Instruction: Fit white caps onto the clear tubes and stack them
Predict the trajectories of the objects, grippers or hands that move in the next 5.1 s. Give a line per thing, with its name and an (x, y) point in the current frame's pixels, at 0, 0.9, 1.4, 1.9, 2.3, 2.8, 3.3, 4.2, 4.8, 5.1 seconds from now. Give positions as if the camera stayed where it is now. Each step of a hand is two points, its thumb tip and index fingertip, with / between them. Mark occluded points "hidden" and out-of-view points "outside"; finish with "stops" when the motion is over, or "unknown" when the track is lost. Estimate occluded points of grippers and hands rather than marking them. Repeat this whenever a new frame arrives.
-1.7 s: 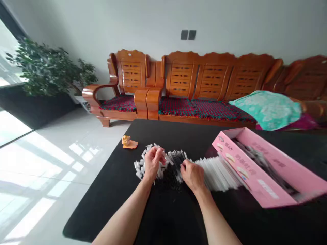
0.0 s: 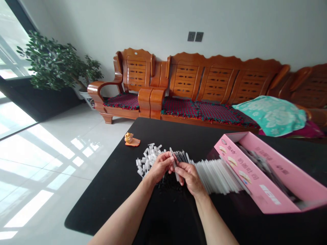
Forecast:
clear pen tube: (176, 165) (188, 156) (196, 155) (194, 156) (189, 157) (195, 157) (197, 157) (193, 159) stops
thin ink refill: hidden (173, 164) (175, 180) (171, 182) (170, 178) hidden hidden hidden hidden hidden
left hand: (175, 158)/(176, 160) (165, 149)/(167, 154) (182, 169)/(185, 172) (183, 171)/(184, 178) (183, 166)/(176, 164) (172, 160)/(173, 161) (178, 174)/(180, 172) (177, 161)/(174, 162) (178, 162)/(175, 163) (179, 163)/(176, 162)
right hand: (177, 167)/(173, 172) (188, 160)/(186, 162) (194, 158)/(193, 158) (192, 159)/(190, 158) (186, 161)/(185, 162) (196, 158)/(195, 157) (196, 158)/(196, 157) (189, 161)/(189, 158) stops

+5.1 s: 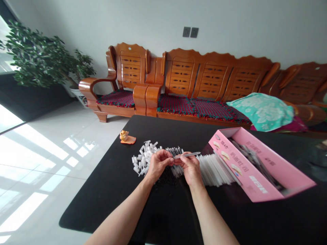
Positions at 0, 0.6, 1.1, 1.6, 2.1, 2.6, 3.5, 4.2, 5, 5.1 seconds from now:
clear pen tube: (188, 154) (187, 154) (187, 155) (187, 155) (186, 155) (186, 155) (186, 154) (175, 154) (168, 159) (168, 159)
white pen cap: hidden hidden hidden hidden hidden hidden hidden (147, 151) (156, 150) (157, 150)
left hand: (174, 159)/(171, 158) (174, 158)/(172, 160) (174, 158)/(172, 159) (174, 159)/(172, 155) (172, 157)/(172, 160) (172, 157)/(171, 164) (172, 159)/(171, 160) (153, 152)/(150, 151) (159, 149)/(158, 150) (159, 149)/(159, 148)
right hand: (182, 157)/(183, 155) (182, 156)/(183, 155) (182, 156)/(183, 155) (182, 156)/(183, 155) (182, 156)/(183, 155) (182, 157)/(183, 155) (181, 157)/(182, 156) (177, 160)/(175, 159) (173, 163)/(170, 163) (173, 163)/(170, 164)

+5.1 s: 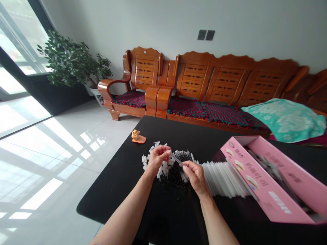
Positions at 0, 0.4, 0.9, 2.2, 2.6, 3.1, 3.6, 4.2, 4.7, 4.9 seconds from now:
clear pen tube: (178, 162) (178, 161) (179, 163) (177, 162) (177, 161) (142, 143) (138, 144) stops
white pen cap: (168, 152) (170, 153) (171, 154) (170, 155) (170, 155) (131, 141) (130, 142) stops
left hand: (171, 152)/(171, 150) (171, 151)/(173, 151) (172, 153)/(175, 152) (170, 150)/(172, 153) (171, 150)/(173, 154) (134, 138)/(133, 138) (128, 143)/(126, 142) (137, 145)/(141, 143) (171, 158)/(172, 156) (172, 160)/(172, 158)
right hand: (184, 166)/(180, 168) (183, 166)/(180, 168) (186, 165)/(183, 170) (180, 166)/(178, 167) (180, 166)/(177, 172) (186, 164)/(185, 161) (185, 165)/(183, 162) (191, 162)/(188, 161) (202, 161)/(202, 160) (204, 165)/(205, 165)

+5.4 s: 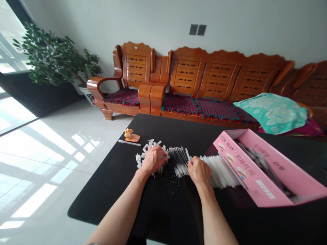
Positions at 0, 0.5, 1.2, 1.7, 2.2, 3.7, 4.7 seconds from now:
clear pen tube: (189, 157) (187, 153) (184, 153) (186, 152) (196, 151) (196, 154) (194, 154)
thin ink refill: hidden hidden hidden (169, 157) (172, 168) hidden hidden
left hand: (167, 158)/(167, 157) (169, 158)/(170, 154) (176, 162)/(174, 155) (169, 154)/(169, 146) (178, 164)/(179, 157) (168, 154)/(169, 155) (171, 152)/(172, 152)
right hand: (191, 162)/(192, 164) (187, 156)/(187, 159) (186, 155)/(185, 154) (188, 155)/(187, 150) (193, 154)/(192, 153) (195, 154)/(195, 153) (193, 154)/(192, 153)

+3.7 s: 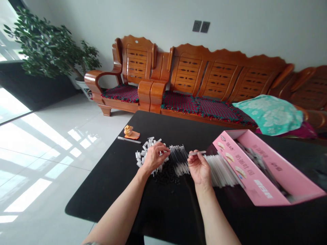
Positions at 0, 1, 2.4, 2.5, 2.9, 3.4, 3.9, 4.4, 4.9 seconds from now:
clear pen tube: (197, 153) (195, 153) (190, 154) stops
left hand: (169, 153)/(170, 153) (172, 150)/(173, 151) (176, 157)/(175, 156) (177, 157)/(175, 156) (177, 157)/(175, 156) (176, 156)/(172, 162) (177, 155)/(173, 161) (177, 156)/(173, 161) (177, 157)/(174, 157)
right hand: (196, 153)/(196, 152) (194, 153)/(193, 152) (187, 155)/(187, 152) stops

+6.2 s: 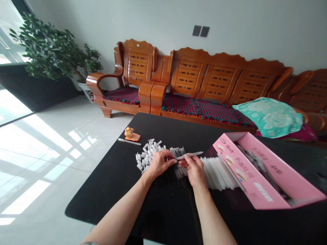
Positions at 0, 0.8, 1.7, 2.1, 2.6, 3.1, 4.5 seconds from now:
clear pen tube: (190, 156) (193, 156) (182, 160) (175, 162) (175, 161) (175, 161) (129, 142)
white pen cap: hidden (151, 143) (158, 143) (160, 147) (164, 151) (165, 152) (119, 140)
left hand: (178, 160)/(174, 161) (155, 143)/(155, 143) (160, 145)/(159, 143) (162, 147)/(161, 147) (166, 149)/(165, 150) (167, 148)/(167, 153) (116, 138)/(119, 138)
right hand: (186, 156)/(186, 155) (189, 158)/(189, 157) (182, 161)/(178, 160) (177, 165)/(173, 165) (176, 165)/(174, 165) (176, 164)/(174, 165) (191, 155)/(185, 155)

